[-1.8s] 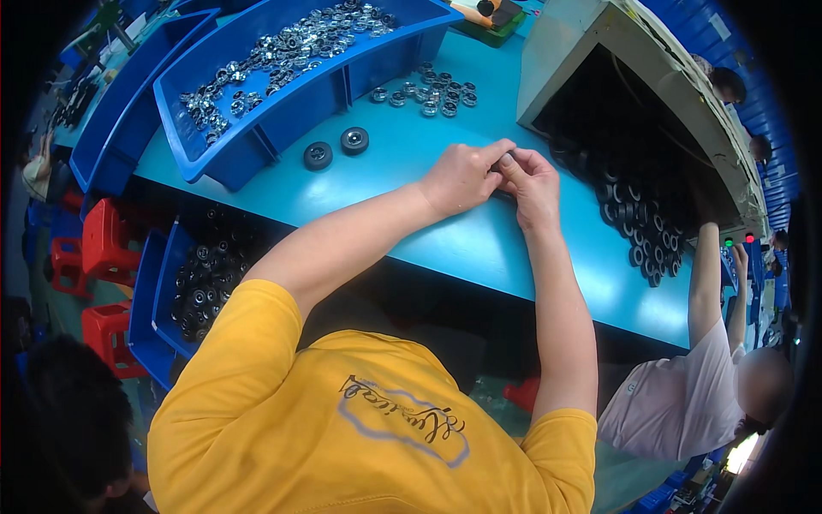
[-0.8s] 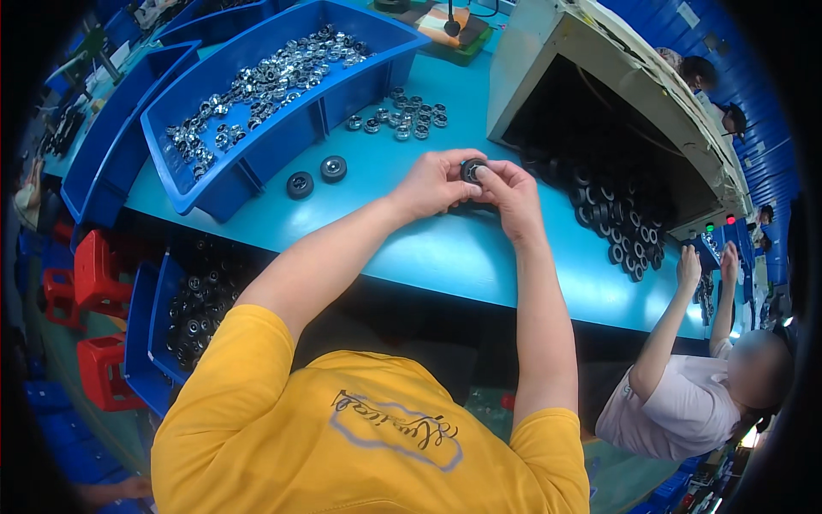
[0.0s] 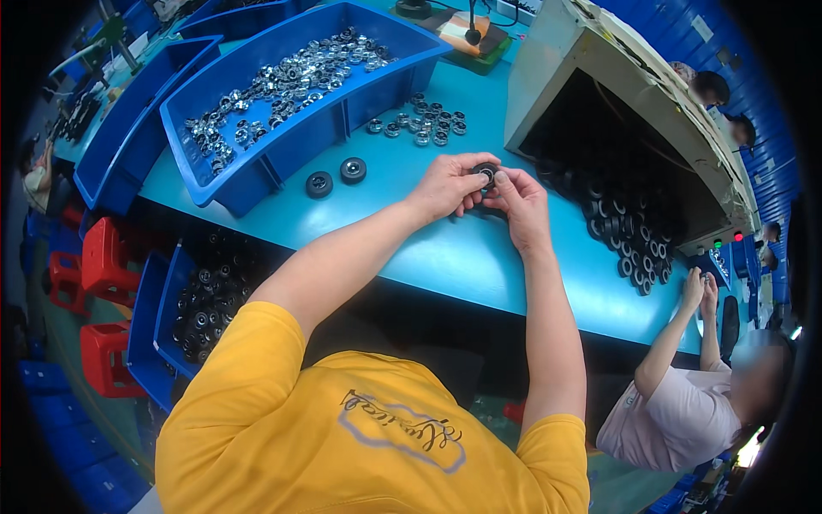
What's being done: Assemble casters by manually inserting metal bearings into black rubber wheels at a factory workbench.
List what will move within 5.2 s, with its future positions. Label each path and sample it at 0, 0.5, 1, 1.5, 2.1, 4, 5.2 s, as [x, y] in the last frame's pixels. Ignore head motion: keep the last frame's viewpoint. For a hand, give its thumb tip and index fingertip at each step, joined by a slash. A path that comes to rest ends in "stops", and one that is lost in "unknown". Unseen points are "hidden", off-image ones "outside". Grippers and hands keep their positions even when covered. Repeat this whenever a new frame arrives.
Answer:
black rubber wheel with metal bearing: [485, 177] [485, 174] [485, 174] [490, 175] [492, 178] [689, 314] [688, 317]
left hand: [488, 178]/[499, 166] [487, 169]/[496, 164] [488, 174]/[498, 169] [491, 197]/[503, 162] [493, 200]/[507, 171] [647, 312]/[672, 314] [622, 339]/[632, 344]
right hand: [501, 173]/[492, 175] [495, 177]/[487, 173] [500, 175]/[490, 174] [500, 175]/[496, 173] [504, 180]/[497, 179] [669, 304]/[683, 301] [674, 307]/[685, 306]

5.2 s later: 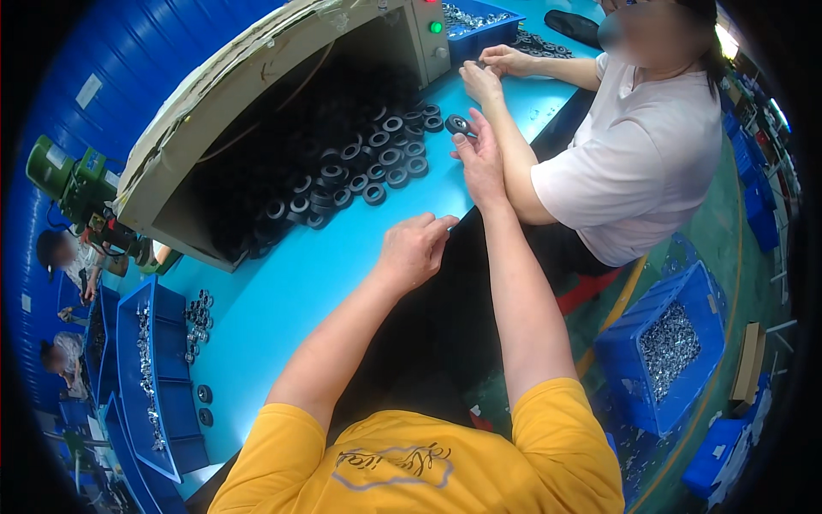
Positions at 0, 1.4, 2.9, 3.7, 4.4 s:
black rubber wheel with metal bearing: [459, 126] [449, 127] [451, 149] [444, 151] [444, 151]
left hand: [442, 235]/[454, 224] [441, 238]/[449, 232] [412, 330]/[420, 317] stops
right hand: [454, 134]/[471, 111] [446, 139]/[468, 110] [467, 155]/[471, 131] [391, 375]/[388, 369] [390, 369]/[388, 364]

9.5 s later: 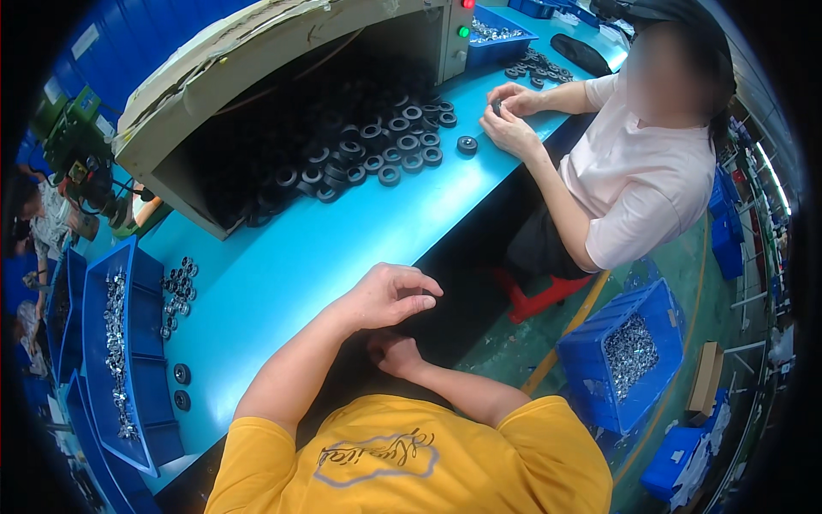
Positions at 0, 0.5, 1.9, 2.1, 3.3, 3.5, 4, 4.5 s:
black rubber wheel with metal bearing: [467, 144] [467, 144] [467, 144] [467, 144] [456, 129] [454, 131] [453, 131] [448, 124]
left hand: [429, 304]/[435, 295] [429, 305]/[436, 295] [431, 300]/[435, 292] [429, 300]/[433, 292] [465, 173]/[452, 130] [457, 185]/[450, 146] [430, 300]/[441, 281] [421, 287]/[431, 268]
right hand: [375, 353]/[374, 349] [376, 353]/[374, 349] [469, 162]/[485, 149] [456, 154]/[477, 143] [465, 128]/[452, 138] [464, 128]/[450, 137] [466, 125]/[446, 136] [446, 134]/[444, 126]

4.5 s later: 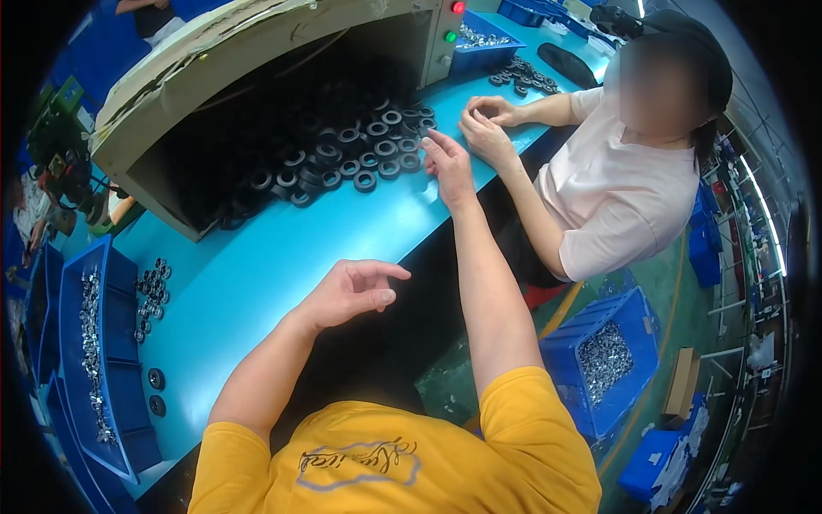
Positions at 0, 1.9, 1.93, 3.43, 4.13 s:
right hand: [425, 140]/[424, 133] [425, 137]/[424, 132] [426, 137]/[425, 132] [437, 134]/[432, 131] [431, 138]/[439, 127]

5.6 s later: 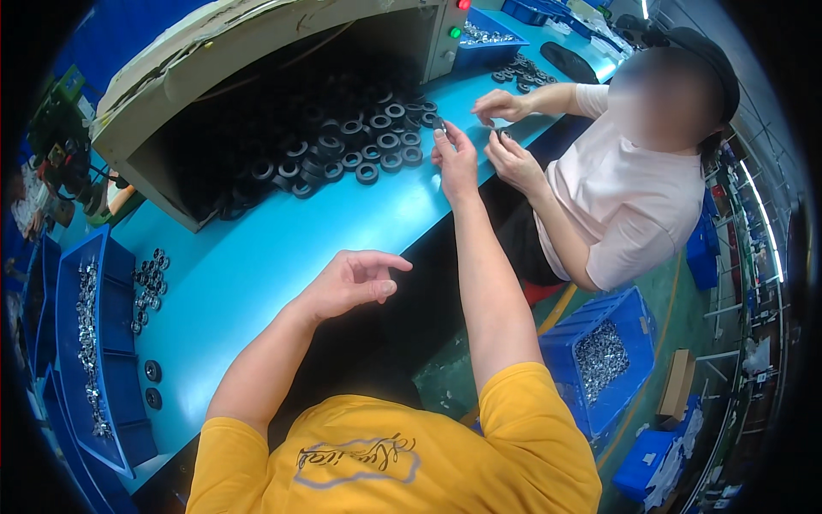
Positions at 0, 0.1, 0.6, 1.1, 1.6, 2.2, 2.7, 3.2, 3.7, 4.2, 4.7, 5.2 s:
black rubber wheel with metal bearing: [439, 125] [443, 126] [440, 125] [441, 129] [440, 129] [437, 129] [439, 129] [438, 130] [445, 125] [423, 160] [423, 160] [414, 158]
right hand: [436, 131]/[440, 124] [438, 132]/[442, 124] [435, 133]/[438, 129] [431, 136]/[445, 124] [429, 137]/[443, 124] [428, 137]/[442, 125] [430, 136]/[443, 124] [431, 136]/[441, 125] [438, 137]/[442, 122] [414, 174]/[433, 149] [423, 170]/[436, 151] [438, 173]/[436, 169]

